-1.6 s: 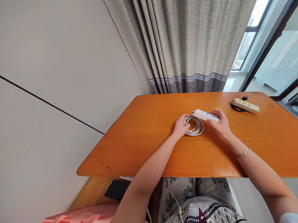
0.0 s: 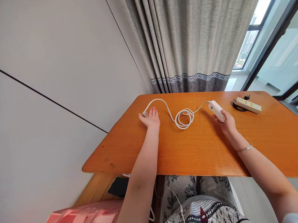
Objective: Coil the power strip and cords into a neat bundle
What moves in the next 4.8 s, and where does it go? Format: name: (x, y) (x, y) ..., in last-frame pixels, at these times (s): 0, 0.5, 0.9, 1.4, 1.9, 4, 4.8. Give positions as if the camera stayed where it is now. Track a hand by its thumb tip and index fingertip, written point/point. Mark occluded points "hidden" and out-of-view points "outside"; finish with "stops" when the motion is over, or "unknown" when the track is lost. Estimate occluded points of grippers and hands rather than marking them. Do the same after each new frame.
white power strip with white cord: (217, 111) (217, 111) (220, 109) (243, 103) (242, 103) (288, 121) (278, 122)
left hand: (138, 113)/(145, 109) (174, 111)/(170, 108) (180, 117)/(179, 118) (153, 108)/(155, 109) (160, 111)/(153, 106) (146, 114)/(143, 112) (185, 119)/(181, 125)
right hand: (221, 110)/(221, 111) (221, 110)/(220, 110) (225, 109)/(224, 108) (250, 105)/(250, 106) (250, 105)/(248, 105) (250, 118)/(248, 113) (200, 126)/(203, 128)

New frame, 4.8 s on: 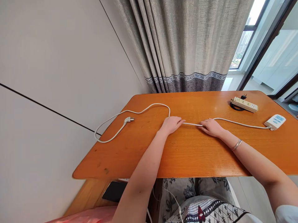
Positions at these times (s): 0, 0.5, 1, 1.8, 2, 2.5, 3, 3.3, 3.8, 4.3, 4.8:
white power strip with white cord: (275, 122) (261, 118) (270, 115) stops
cream power strip with black cord: (245, 104) (245, 104) (245, 104) (231, 105) (213, 100) (212, 105) (255, 133) (284, 150) outside (292, 136) (291, 127)
left hand: (183, 120)/(179, 125) (168, 115)/(167, 120) (174, 118)/(174, 120) (178, 117)/(179, 117) (185, 118)/(186, 116) (187, 116)/(181, 103) (155, 106)/(144, 92) (135, 105)/(138, 95) (127, 106)/(126, 100) (143, 111)/(149, 114) (151, 106)/(158, 118)
right hand: (199, 126)/(201, 128) (226, 114)/(228, 115) (246, 114)/(244, 114) (228, 108)/(231, 102) (212, 106)/(215, 97) (210, 119)/(212, 98) (256, 131)/(252, 120) (282, 138)/(278, 129) (292, 131)/(285, 127) (286, 123)/(280, 123) (210, 127)/(208, 114)

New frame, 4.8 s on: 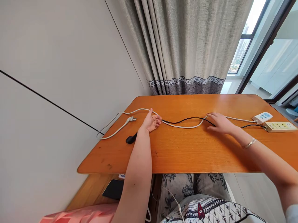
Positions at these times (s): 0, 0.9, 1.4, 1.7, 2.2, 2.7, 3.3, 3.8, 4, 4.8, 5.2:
white power strip with white cord: (263, 117) (235, 123) (223, 125) (223, 126) (217, 125) (195, 125) (180, 109) (170, 102) (169, 102) (173, 105) hidden
cream power strip with black cord: (281, 126) (253, 131) (230, 135) (229, 134) (233, 135) (200, 142) (181, 119) (175, 110) (173, 112) (174, 118) (183, 123)
left hand: (154, 106)/(160, 117) (191, 120)/(190, 110) (212, 127)/(218, 121) (219, 124)/(223, 126) unknown
right hand: (208, 127)/(206, 115) (187, 55)/(190, 69) (187, 7)/(189, 37) outside/(194, 19) outside/(209, 10) (256, 16)/(260, 19) (221, 97)/(220, 97) (205, 105)/(206, 104) (209, 98)/(210, 101) (192, 119)/(183, 107) (209, 90)/(202, 92)

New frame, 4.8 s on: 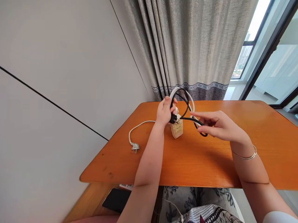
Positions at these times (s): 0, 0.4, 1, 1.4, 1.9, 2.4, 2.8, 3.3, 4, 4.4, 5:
cream power strip with black cord: (177, 128) (185, 135) (198, 137) (194, 137) (196, 137) (192, 138) (190, 137) (188, 135) (188, 133) (185, 132) hidden
left hand: (168, 90)/(175, 104) (184, 114)/(198, 116) (214, 128)/(204, 124) (209, 123)/(204, 124) (213, 130)/(204, 125) (202, 127)/(200, 127) (202, 126)/(199, 126) (197, 122)/(195, 122) (194, 121)/(192, 121) (193, 120)/(191, 121) (197, 120)/(200, 113)
right hand: (195, 130)/(186, 118) (212, 102)/(205, 103) (212, 96)/(207, 95) (208, 108)/(206, 103) (203, 103)/(207, 107) (205, 99)/(208, 101) (207, 101)/(205, 100) (199, 124)/(194, 103) (201, 117)/(197, 119) (203, 115)/(201, 113) (200, 112)/(204, 106)

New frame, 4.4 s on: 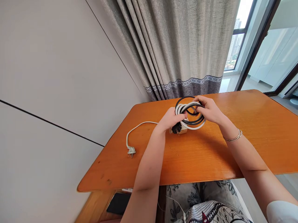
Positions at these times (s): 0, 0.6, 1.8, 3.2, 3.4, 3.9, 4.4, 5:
cream power strip with black cord: (180, 129) hidden hidden (193, 140) (195, 141) (195, 142) (197, 146) (198, 146)
left hand: (186, 116)/(185, 117) (190, 116)/(193, 108) (188, 118)/(190, 117) (194, 123)/(192, 93) (195, 136)/(195, 93) (194, 134)/(194, 100) (199, 127)/(196, 106) (205, 136)/(198, 101)
right hand: (196, 110)/(194, 108) (193, 107)/(196, 100) (188, 106)/(191, 100) (192, 99)/(191, 103) (195, 98)/(194, 102) (198, 101)/(194, 102) (205, 101)/(202, 100) (216, 107)/(206, 101)

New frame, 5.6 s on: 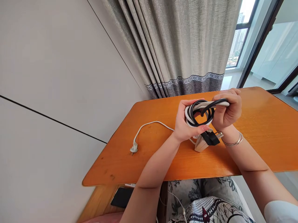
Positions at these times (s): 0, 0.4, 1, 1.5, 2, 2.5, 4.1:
white power strip with white cord: hidden hidden (192, 130) (193, 128) (200, 116) (195, 127) (188, 119)
cream power strip with black cord: (202, 143) (203, 141) (199, 138) (199, 137) (202, 127) (201, 133) (195, 127)
left hand: (210, 132)/(195, 104) (214, 129)/(200, 103) (201, 119)/(191, 95) (179, 115)/(180, 110) (170, 130)/(172, 128) (173, 107)/(172, 104) (192, 118)/(185, 106)
right hand: (221, 104)/(211, 101) (222, 89)/(210, 86) (200, 114)/(186, 95) (195, 98)/(196, 94) (209, 85)/(213, 84) (197, 98)/(195, 97) (206, 88)/(209, 90)

